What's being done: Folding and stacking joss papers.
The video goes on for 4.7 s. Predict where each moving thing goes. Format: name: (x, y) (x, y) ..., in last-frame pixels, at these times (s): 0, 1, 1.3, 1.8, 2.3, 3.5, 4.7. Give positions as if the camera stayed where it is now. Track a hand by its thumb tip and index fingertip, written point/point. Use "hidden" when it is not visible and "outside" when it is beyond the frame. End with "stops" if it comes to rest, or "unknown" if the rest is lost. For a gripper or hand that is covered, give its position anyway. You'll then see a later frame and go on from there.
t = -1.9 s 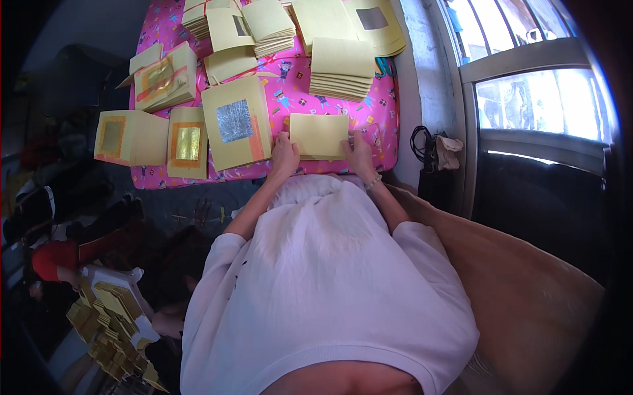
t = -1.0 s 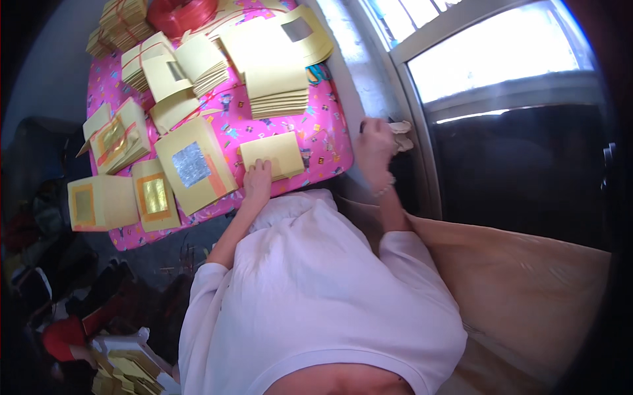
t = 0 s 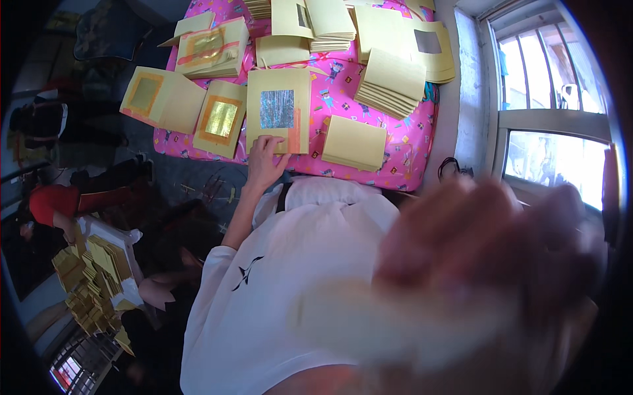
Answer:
small beige cloth: (401, 324) (315, 370) (450, 138) (484, 183) (468, 193) stops
yellow joss paper with silver foil: (278, 111) (278, 111) (278, 111) (278, 111) (281, 109) (283, 110) (282, 95)
left hand: (288, 155)/(282, 140) (285, 155)/(284, 140) (280, 154)/(280, 138) (286, 159)/(286, 140) (282, 156)/(282, 139) (285, 151)/(282, 146) (273, 119)/(252, 97)
right hand: (476, 276)/(497, 223) outside (448, 137)/(452, 132) (474, 169)/(481, 159) (305, 158)/(304, 142) (308, 149)/(311, 146) (309, 102)/(312, 95)

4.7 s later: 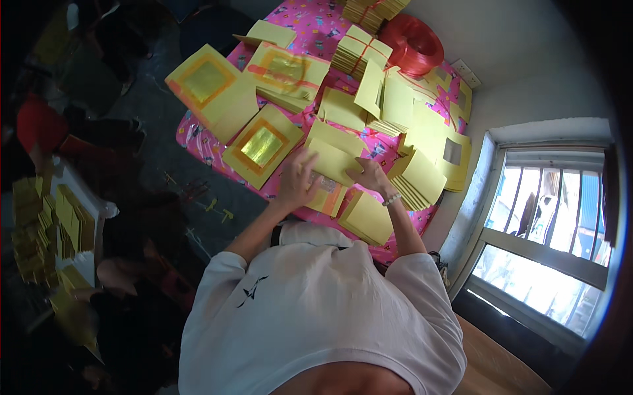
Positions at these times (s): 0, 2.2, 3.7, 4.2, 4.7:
yellow joss paper with silver foil: (333, 158) (343, 145) (340, 152) (344, 152) (386, 198)
left hand: (321, 178)/(317, 153) (330, 168)/(333, 145) (316, 159)/(319, 135) (306, 142)/(296, 131) (352, 186)/(350, 167)
right hand: (348, 171)/(350, 164) (347, 164)/(351, 160) (337, 173)/(343, 169) (337, 170)/(344, 165) (387, 206)/(395, 195)

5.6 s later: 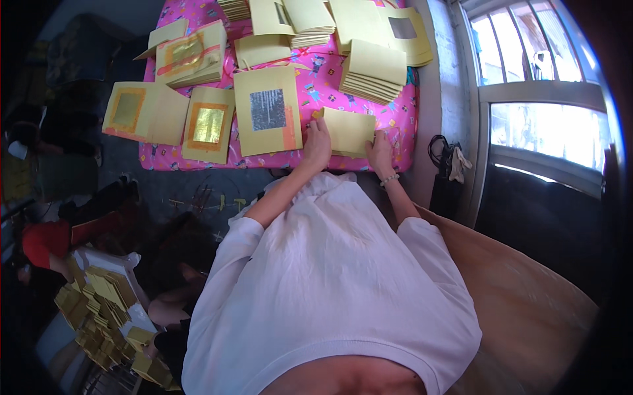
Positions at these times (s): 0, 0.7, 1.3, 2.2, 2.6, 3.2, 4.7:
yellow joss paper with silver foil: (268, 110) (268, 110) (261, 112) (261, 113) (257, 110) (258, 84) (254, 80)
left hand: (326, 135)/(321, 119) (279, 154)/(273, 140) (275, 149)/(271, 145) (277, 145)/(272, 143) (274, 145)/(270, 139) (286, 112)/(275, 86) (286, 105)/(275, 84)
right hand: (369, 140)/(374, 134) (335, 130)/(335, 119) (301, 145)/(303, 138) (299, 141)/(300, 136) (297, 132)/(301, 130) (293, 73)/(301, 73) (275, 80)/(269, 74)

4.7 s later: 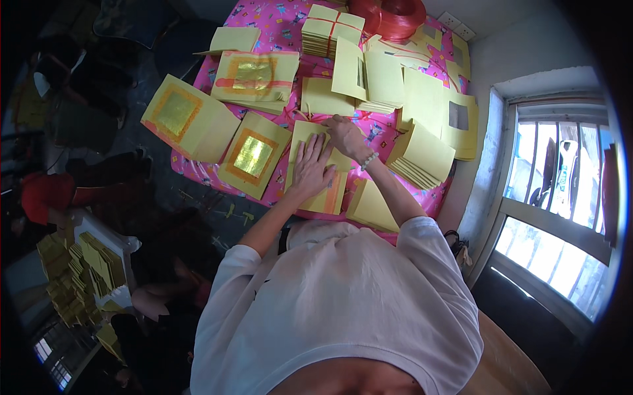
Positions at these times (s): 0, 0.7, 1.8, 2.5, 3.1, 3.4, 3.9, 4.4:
yellow joss paper with silver foil: (320, 146) (321, 147) (322, 146) (322, 136) (381, 200) (379, 202) (379, 204) (378, 207)
left hand: (334, 166)/(330, 141) (333, 167)/(329, 140) (316, 161)/(321, 137) (297, 138)/(289, 129) (360, 198)/(359, 179) (360, 201)/(358, 183) (357, 198)/(359, 182) (326, 208)/(328, 196)
right hand: (330, 134)/(325, 125) (342, 145)/(344, 139) (338, 168)/(342, 165) (335, 163)/(342, 159) (395, 215)/(407, 204) (392, 214)/(403, 205) (389, 216)/(403, 206) (390, 207)/(397, 200)

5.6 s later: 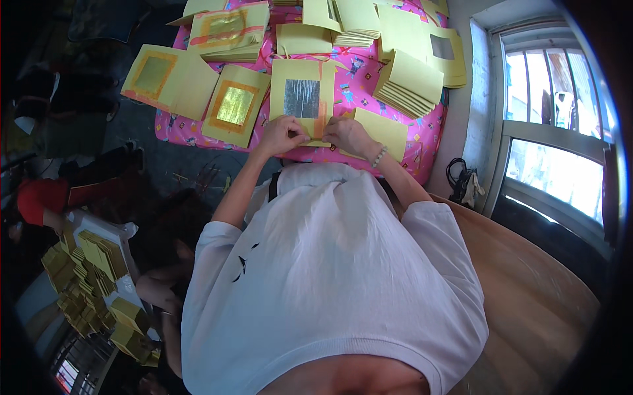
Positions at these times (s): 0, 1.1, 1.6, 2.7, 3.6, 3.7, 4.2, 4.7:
yellow joss paper with silver foil: (302, 100) (301, 76) (301, 72) stops
left hand: (307, 140)/(301, 138) (316, 108)/(309, 81) (318, 98)/(306, 69) stops
right hand: (326, 141)/(329, 138) (332, 74)/(337, 76) (318, 66)/(316, 57) (313, 69)/(308, 63) (309, 64)/(304, 64) (310, 63)/(304, 63) (318, 96)/(322, 91) (322, 108)/(324, 102)

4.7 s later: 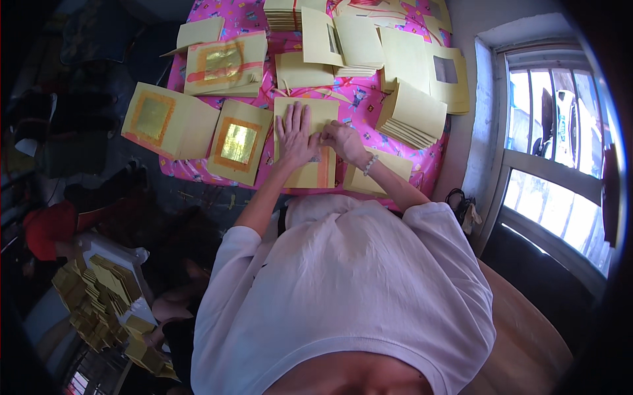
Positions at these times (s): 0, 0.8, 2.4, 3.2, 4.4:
yellow joss paper with silver foil: (307, 118) (307, 117) (378, 166) (377, 167) (384, 168)
left hand: (316, 134)/(305, 105) (310, 128)/(303, 101) (354, 169)/(349, 158) (352, 172)/(361, 161) (308, 183)/(305, 171)
right hand: (325, 144)/(327, 138) (323, 139)/(325, 125) (390, 180)/(403, 171) (387, 179)/(402, 167) (330, 184)/(332, 171)

